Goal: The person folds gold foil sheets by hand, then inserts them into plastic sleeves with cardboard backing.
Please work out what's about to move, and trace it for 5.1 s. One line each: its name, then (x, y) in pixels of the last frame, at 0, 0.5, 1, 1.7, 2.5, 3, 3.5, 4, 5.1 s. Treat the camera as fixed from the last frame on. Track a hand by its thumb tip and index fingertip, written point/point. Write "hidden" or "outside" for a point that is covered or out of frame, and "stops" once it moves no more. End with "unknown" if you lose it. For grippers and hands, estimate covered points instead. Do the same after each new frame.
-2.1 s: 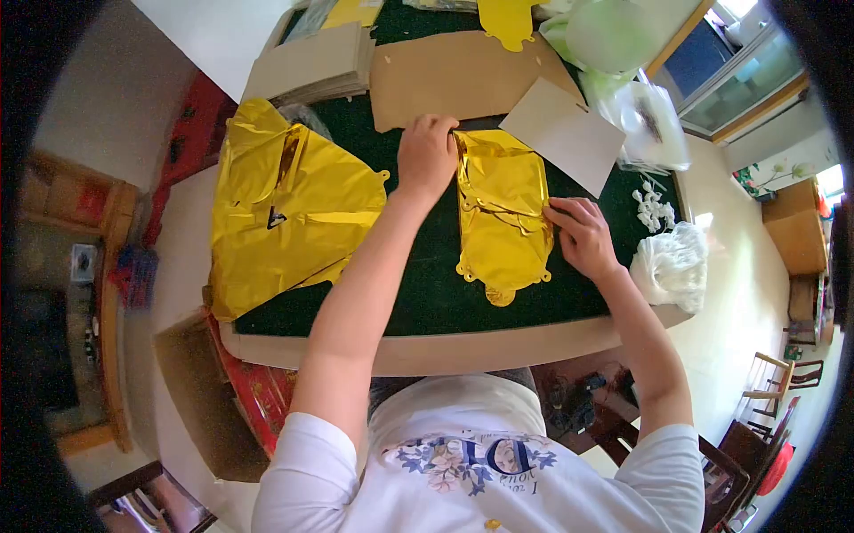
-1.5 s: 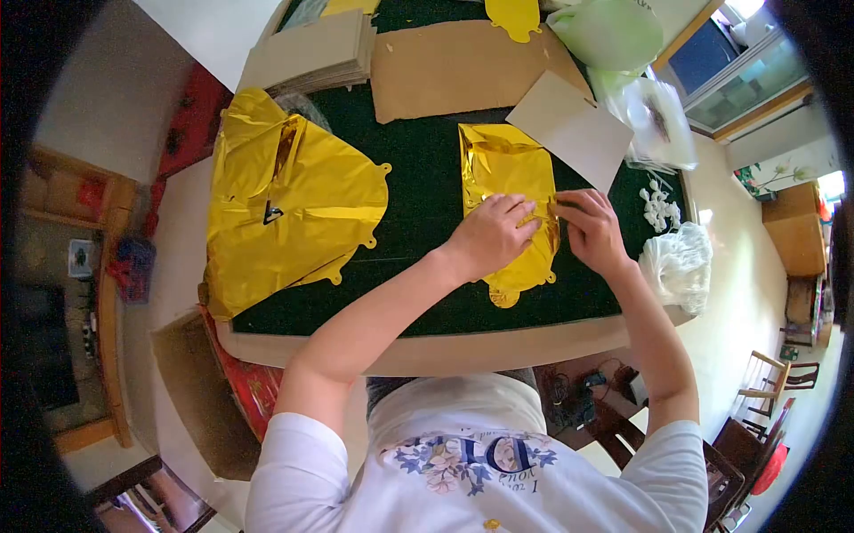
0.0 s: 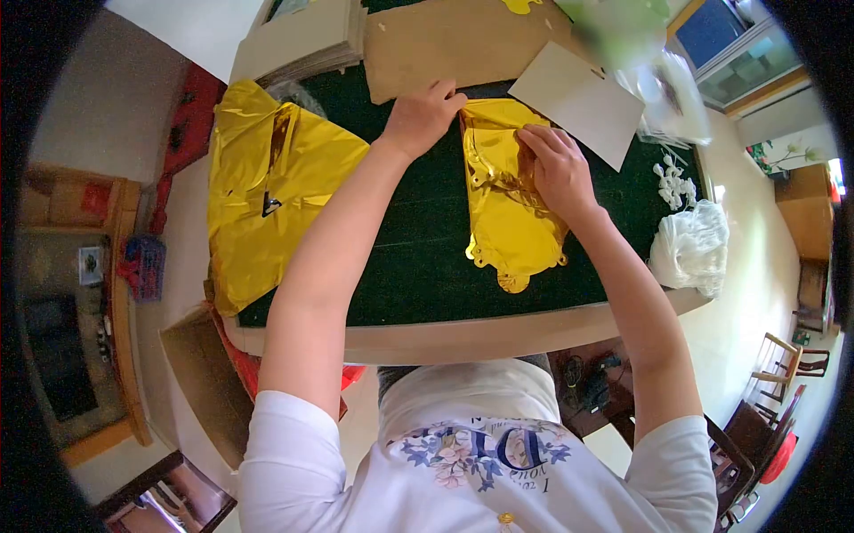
gold foil sheet: (512, 192) (511, 192) (512, 192) (511, 192) (513, 191) (511, 193) (517, 193) (507, 112) (511, 143)
cardboard backing card: (578, 104) (578, 104) (578, 104) (578, 104) (578, 104) (578, 104) (576, 102) (548, 195) (527, 247)
left hand: (452, 106)/(456, 102) (483, 153)/(483, 129) (438, 107)/(434, 99) (449, 99)/(446, 100) (481, 129)/(474, 105) (466, 151)/(458, 121) (466, 151)/(458, 121) (463, 145)/(458, 120) (459, 146)/(460, 123)
right hand: (540, 153)/(524, 132) (534, 152)/(524, 129) (533, 150)/(524, 132) (535, 152)/(524, 132) (534, 152)/(524, 131) (534, 151)/(524, 131) (609, 136)/(629, 147) (620, 202)/(615, 199) (512, 96)/(512, 94)

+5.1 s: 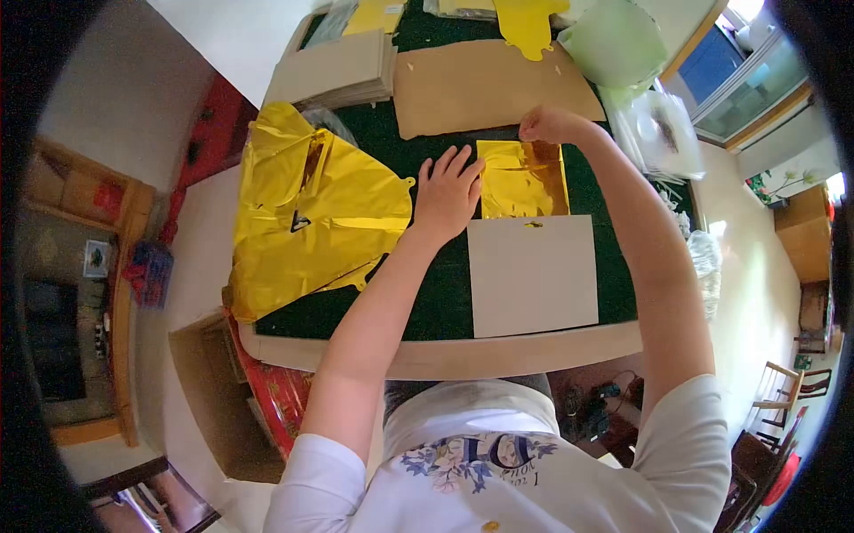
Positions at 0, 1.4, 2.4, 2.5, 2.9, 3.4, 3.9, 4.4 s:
gold foil sheet: (522, 181) (522, 184) (523, 168) (522, 166) (521, 158) (529, 187) (525, 250) (526, 254)
cardboard backing card: (534, 274) (534, 274) (533, 262) (531, 260) (531, 258) (533, 253) (531, 257) (530, 269)
right hand: (524, 139)/(524, 136) (515, 140)/(514, 136) (516, 129)/(516, 124) (513, 124)/(514, 119) (513, 112)/(514, 109) (541, 149)/(546, 143) (537, 279)/(540, 274) (538, 285)/(542, 282)

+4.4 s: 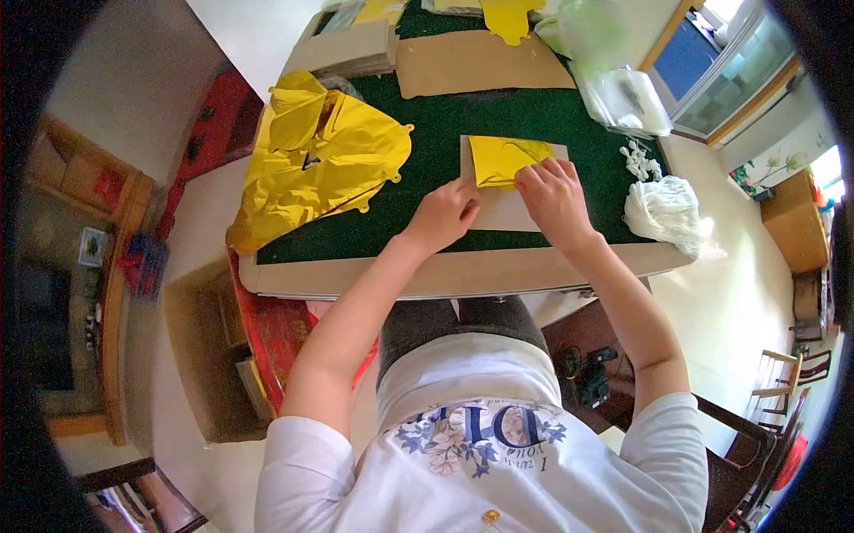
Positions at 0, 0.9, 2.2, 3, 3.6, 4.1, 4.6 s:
gold foil sheet: (508, 160) (510, 172) (518, 176) (506, 176) (507, 176) (511, 174) (504, 176)
cardboard backing card: (515, 193) (515, 209) (517, 227) (518, 221) stops
left hand: (474, 211)/(470, 198) (475, 211)/(472, 176) (529, 173)/(528, 141) (463, 178)/(463, 153) (468, 166)/(465, 141) (494, 193)/(487, 157) (493, 193)/(488, 158)
right hand: (522, 188)/(525, 184) (543, 186)/(540, 180) (555, 140)/(561, 139) (503, 174)/(500, 143) (503, 178)/(502, 148) (568, 146)/(565, 127) (512, 166)/(530, 139)

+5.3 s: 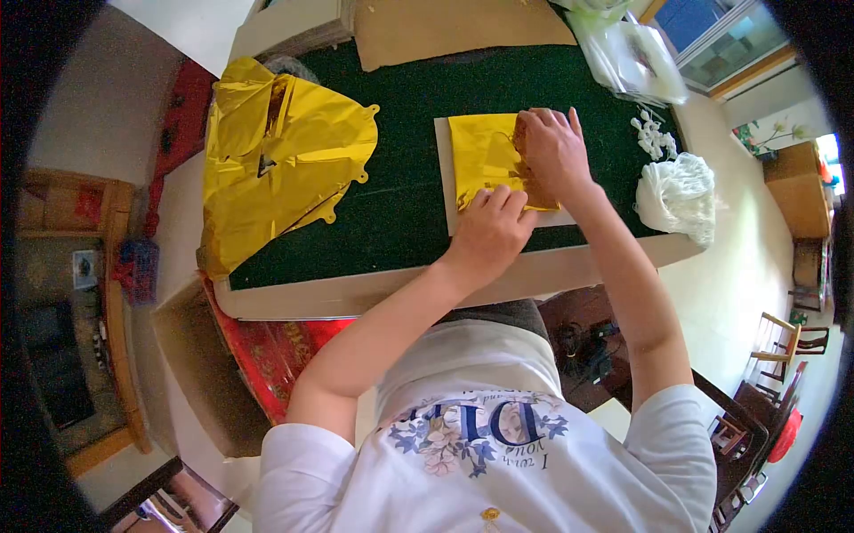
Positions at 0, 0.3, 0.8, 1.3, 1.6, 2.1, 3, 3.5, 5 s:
left hand: (524, 231)/(520, 222) (530, 222)/(527, 212) (460, 180)/(457, 162) (440, 159)/(444, 130) (465, 145)/(460, 111) (471, 159)/(465, 122) (472, 160)/(466, 121) (473, 160)/(465, 120) (483, 164)/(474, 122)
right hand: (523, 136)/(524, 116) (525, 124)/(525, 112) (512, 140)/(510, 102) (484, 158)/(483, 120) (485, 158)/(483, 121) (488, 157)/(483, 122) (562, 126)/(567, 105) (535, 128)/(538, 107) (493, 148)/(493, 114)

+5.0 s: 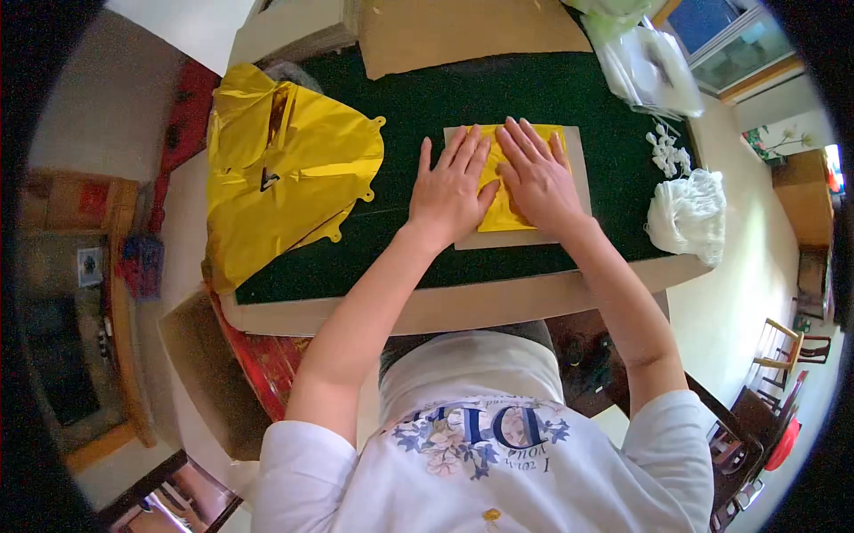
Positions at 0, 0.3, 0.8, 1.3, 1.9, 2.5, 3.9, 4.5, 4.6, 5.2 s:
gold foil sheet: (507, 177) (521, 176) (520, 178) (525, 177) (526, 179) (531, 178) (528, 183) (528, 189) (531, 183) (525, 164)
cardboard backing card: (515, 237) (515, 237) (515, 237) (515, 237) (515, 237) (530, 235) (532, 124) (531, 136) stops
left hand: (493, 183)/(484, 138) (491, 182)/(484, 138) (491, 181)/(482, 137) (495, 181)/(482, 137) (505, 196)/(482, 136) (506, 195)/(483, 136) (506, 202)/(485, 139) (489, 186)/(487, 139) (485, 183)/(488, 137) (493, 169)/(487, 122)
right hand: (504, 166)/(504, 129) (565, 143)/(568, 110) (502, 248)/(488, 211) (496, 275)/(488, 236) (581, 265)/(579, 240) (586, 186)/(592, 202) (586, 178)/(592, 179) (531, 244)/(509, 209) (535, 237)/(515, 205) (554, 161)/(557, 125)

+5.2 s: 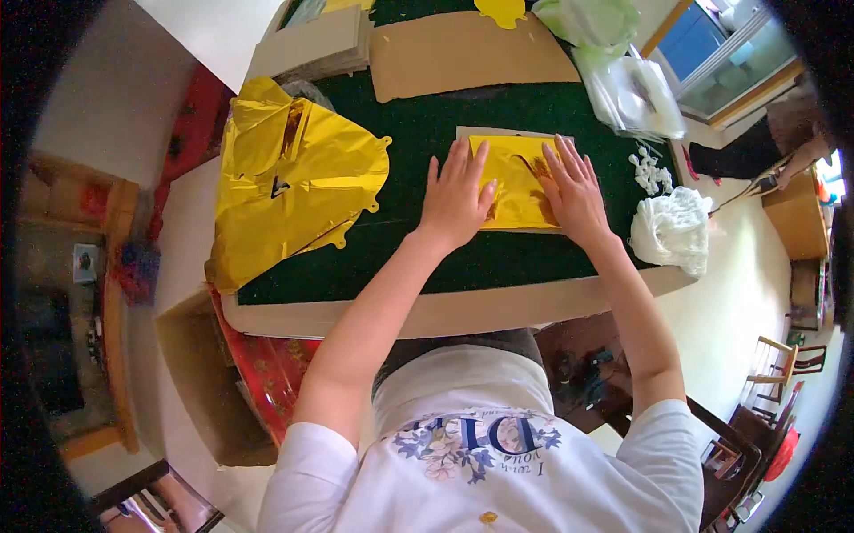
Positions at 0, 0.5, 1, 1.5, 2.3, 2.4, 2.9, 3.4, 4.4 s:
cardboard backing card: (515, 133) (513, 122) (510, 211) (468, 179) (469, 200) stops
left hand: (488, 187)/(483, 144) (478, 169)/(475, 137) (497, 164)/(495, 133) (454, 171)/(472, 158) (470, 162)/(465, 161) (468, 161)/(464, 160) (458, 165)/(453, 162) (477, 164)/(474, 161) (474, 170)/(474, 163)
right hand: (543, 180)/(546, 148) (514, 171)/(513, 138) (510, 168)/(509, 136) stops

